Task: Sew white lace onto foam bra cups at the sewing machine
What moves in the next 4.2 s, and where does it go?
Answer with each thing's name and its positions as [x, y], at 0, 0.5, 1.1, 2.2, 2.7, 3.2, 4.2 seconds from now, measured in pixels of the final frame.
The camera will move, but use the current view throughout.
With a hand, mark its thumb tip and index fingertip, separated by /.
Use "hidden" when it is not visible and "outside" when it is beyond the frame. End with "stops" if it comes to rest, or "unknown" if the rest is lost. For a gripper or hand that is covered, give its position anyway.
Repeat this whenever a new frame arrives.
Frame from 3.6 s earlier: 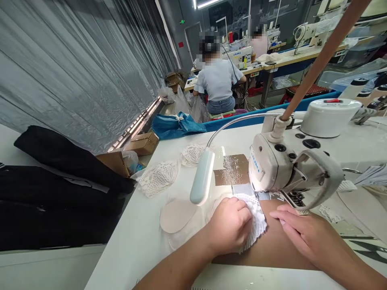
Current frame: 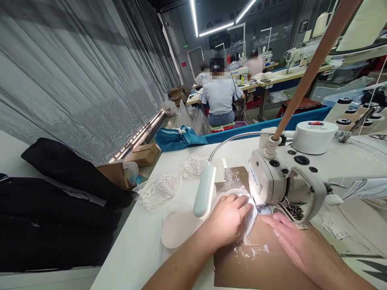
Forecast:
foam bra cup with white lace: [241, 209] [254, 244] [254, 242] [247, 222] [243, 210] [240, 205] [242, 206]
left hand: [247, 219]/[253, 210] [263, 236]/[261, 219] [263, 244]/[262, 229] [258, 231]/[262, 221] [257, 223]/[259, 215] [262, 240]/[261, 228] [260, 236]/[262, 219]
right hand: [283, 232]/[262, 217] [282, 239]/[264, 233] [284, 238]/[262, 226] [283, 232]/[263, 219] stops

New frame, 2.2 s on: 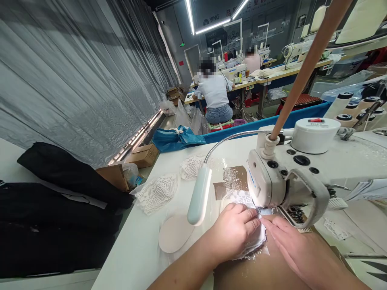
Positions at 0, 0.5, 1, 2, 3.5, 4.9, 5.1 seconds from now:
foam bra cup with white lace: [247, 224] [242, 211] [239, 207] [242, 207] stops
left hand: [258, 233]/[262, 222] [256, 225]/[259, 216] [262, 243]/[261, 230] [260, 239]/[262, 221] [254, 234]/[250, 235] [257, 235]/[251, 234] [257, 234]/[254, 233]

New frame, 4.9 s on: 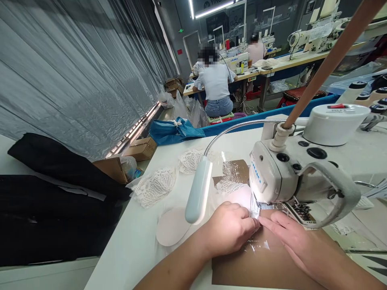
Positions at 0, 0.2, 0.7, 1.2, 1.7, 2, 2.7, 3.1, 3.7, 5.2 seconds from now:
foam bra cup with white lace: [241, 201] [242, 201] [242, 200] [242, 201] [242, 201] [240, 201] [238, 197] [237, 196] [235, 190] [263, 248]
left hand: [257, 229]/[250, 229] [257, 229]/[253, 227] [255, 224]/[245, 229] [254, 227]/[254, 228] [257, 230]/[255, 229] [255, 234]/[260, 227] [260, 229]/[259, 215] [259, 227]/[258, 217] [248, 209]/[247, 199] [247, 222]/[249, 221]
right hand: [285, 230]/[257, 218] [288, 233]/[259, 217] [287, 234]/[257, 218] [288, 235]/[261, 223] [283, 231]/[262, 218] [285, 232]/[258, 217] [279, 222]/[264, 209] [283, 229]/[259, 216] unknown

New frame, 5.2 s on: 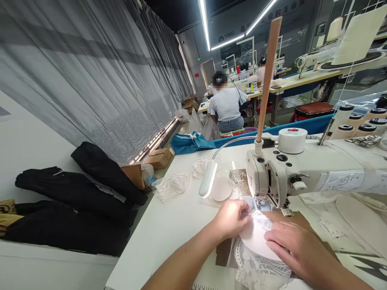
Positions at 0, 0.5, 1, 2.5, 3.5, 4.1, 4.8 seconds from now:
foam bra cup with white lace: [259, 240] [267, 242] [260, 234] [253, 231] [250, 230] [249, 228] [246, 224]
left hand: [247, 218]/[248, 217] [262, 240]/[259, 225] [255, 237]/[257, 210] [248, 226]/[257, 210] [254, 230]/[250, 225] [252, 224]/[254, 218] [249, 224]/[259, 211]
right hand: [269, 241]/[272, 249] [269, 234]/[262, 218] [268, 234]/[262, 213] [264, 232]/[264, 218] [280, 232]/[257, 214] [278, 231]/[257, 215] [279, 228]/[259, 215]

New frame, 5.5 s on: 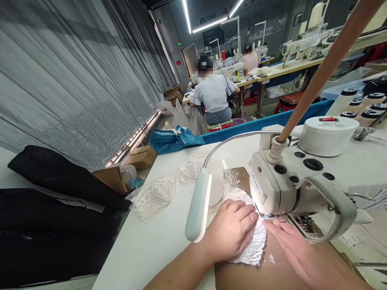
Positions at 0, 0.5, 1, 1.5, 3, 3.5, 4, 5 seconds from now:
foam bra cup with white lace: [247, 228] [246, 220] [247, 220] [247, 222] [245, 221] [245, 223] [245, 219] [242, 211]
left hand: [256, 231]/[261, 218] [265, 261]/[265, 236] [255, 242]/[248, 243] [259, 245]/[251, 241] [252, 240]/[248, 249] [246, 233]/[246, 242] [261, 245]/[267, 229] [257, 242]/[261, 221]
right hand: [286, 238]/[264, 223] [281, 237]/[266, 225] [284, 247]/[265, 240] [289, 254]/[269, 254] [286, 256]/[264, 252] [291, 253]/[270, 252] [291, 248]/[270, 244] [290, 240]/[264, 223]

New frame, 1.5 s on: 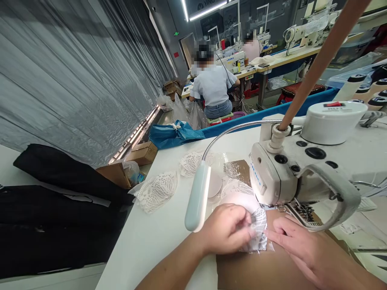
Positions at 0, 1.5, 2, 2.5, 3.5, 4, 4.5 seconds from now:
foam bra cup with white lace: [247, 213] [245, 212] [245, 214] [245, 210] [243, 202] stops
left hand: [258, 234]/[251, 230] [252, 230]/[247, 238] [245, 223]/[246, 231] [261, 234]/[267, 219] [256, 231]/[260, 212] [259, 238]/[265, 222] [261, 243]/[266, 231]
right hand: [288, 242]/[268, 242] [285, 244]/[263, 241] [290, 241]/[269, 240] [289, 237]/[269, 233] [289, 229]/[264, 213] [293, 247]/[265, 237] [290, 248]/[270, 245]

